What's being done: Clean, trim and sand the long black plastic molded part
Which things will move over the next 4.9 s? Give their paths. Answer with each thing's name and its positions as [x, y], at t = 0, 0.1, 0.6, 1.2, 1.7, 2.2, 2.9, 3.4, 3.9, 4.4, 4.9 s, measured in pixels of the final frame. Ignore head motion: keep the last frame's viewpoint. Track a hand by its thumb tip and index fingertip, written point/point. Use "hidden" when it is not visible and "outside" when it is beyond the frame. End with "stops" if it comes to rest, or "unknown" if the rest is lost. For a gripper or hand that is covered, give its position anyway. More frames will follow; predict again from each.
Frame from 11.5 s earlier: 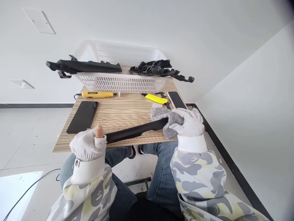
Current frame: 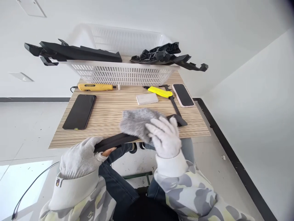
grey microfiber cloth: [140, 123] [151, 121] [127, 127] [115, 126] [152, 120] [128, 125] [134, 121] [126, 124] [157, 118] [147, 118] [138, 119]
right hand: [149, 132]/[146, 125] [156, 128]/[153, 123] [140, 130]/[132, 132] [118, 139]/[117, 133] [156, 129]/[153, 124] [137, 132]/[132, 133] [138, 126]/[139, 131] [126, 134]/[127, 137] [157, 125]/[158, 126] [146, 127]/[145, 125] [140, 128]/[139, 127]

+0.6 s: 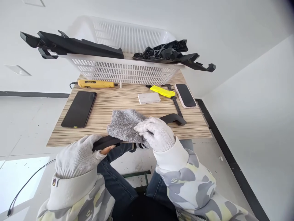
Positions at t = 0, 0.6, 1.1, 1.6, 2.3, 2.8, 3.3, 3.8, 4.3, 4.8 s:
grey microfiber cloth: [128, 126] [117, 125] [154, 119] [129, 125] [136, 120] [128, 123] [159, 118] [149, 117] [140, 118] [148, 114]
left hand: [105, 146]/[103, 137] [107, 147]/[101, 141] [107, 147]/[100, 143] unknown
right hand: [141, 130]/[134, 131] [119, 139]/[118, 132] [157, 129]/[155, 124] [139, 132]/[133, 133] [140, 125]/[141, 130] [128, 133]/[128, 137] [160, 125]/[161, 126] [148, 126]/[147, 124] [142, 128]/[141, 127] [153, 122]/[154, 122]

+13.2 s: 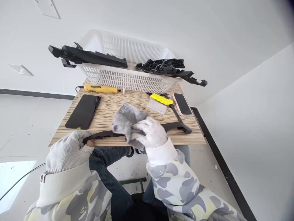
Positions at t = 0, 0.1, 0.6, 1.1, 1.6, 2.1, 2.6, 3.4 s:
grey microfiber cloth: [130, 123] [141, 123] [179, 125] [122, 128] [149, 125] [144, 126] stops
right hand: [128, 137]/[131, 128] [142, 134]/[142, 126] [184, 129]/[185, 127] [130, 140]/[127, 132] [155, 135]/[151, 131] [148, 134]/[145, 131] [150, 134]/[147, 131] [149, 133]/[148, 130]

